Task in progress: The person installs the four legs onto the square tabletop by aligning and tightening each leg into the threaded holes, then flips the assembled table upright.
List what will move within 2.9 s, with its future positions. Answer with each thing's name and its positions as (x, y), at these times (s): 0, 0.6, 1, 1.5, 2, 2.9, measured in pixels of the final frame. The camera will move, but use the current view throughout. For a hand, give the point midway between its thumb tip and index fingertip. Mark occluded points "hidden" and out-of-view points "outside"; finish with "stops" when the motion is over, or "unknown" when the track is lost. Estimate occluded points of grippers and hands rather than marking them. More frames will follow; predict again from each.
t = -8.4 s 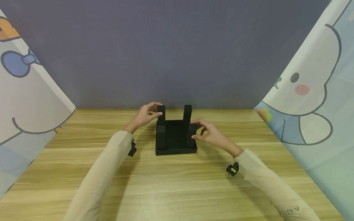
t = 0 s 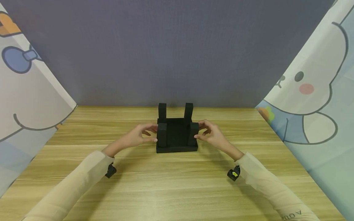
black table leg: (193, 134) (193, 133) (193, 134) (193, 131) (194, 127) (197, 119)
left hand: (156, 134) (158, 135) (159, 136) (158, 131) (157, 124) (158, 115)
right hand: (195, 132) (195, 134) (195, 134) (195, 129) (197, 123) (198, 114)

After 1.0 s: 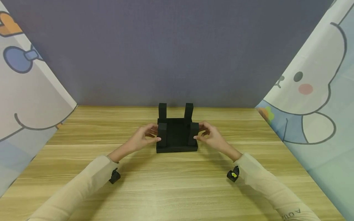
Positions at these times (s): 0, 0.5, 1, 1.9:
black table leg: (193, 134) (194, 130) (195, 126) (197, 119)
left hand: (159, 136) (159, 131) (158, 124) (159, 115)
right hand: (195, 134) (196, 129) (197, 122) (199, 114)

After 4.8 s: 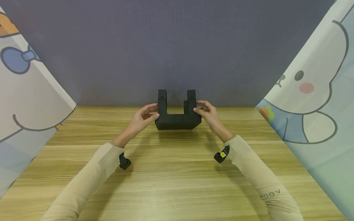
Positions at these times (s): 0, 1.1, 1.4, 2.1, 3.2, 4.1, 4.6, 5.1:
right hand: (195, 104) (196, 105) (195, 104) (196, 109) (197, 113) stops

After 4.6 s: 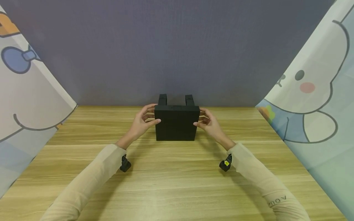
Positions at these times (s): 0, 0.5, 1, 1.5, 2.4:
black square tabletop with legs: (176, 125) (176, 124) (178, 123) (178, 122) (177, 117)
left hand: (156, 112) (156, 111) (155, 107) (155, 104) (155, 100)
right hand: (195, 116) (197, 114) (199, 109) (200, 107) (197, 108)

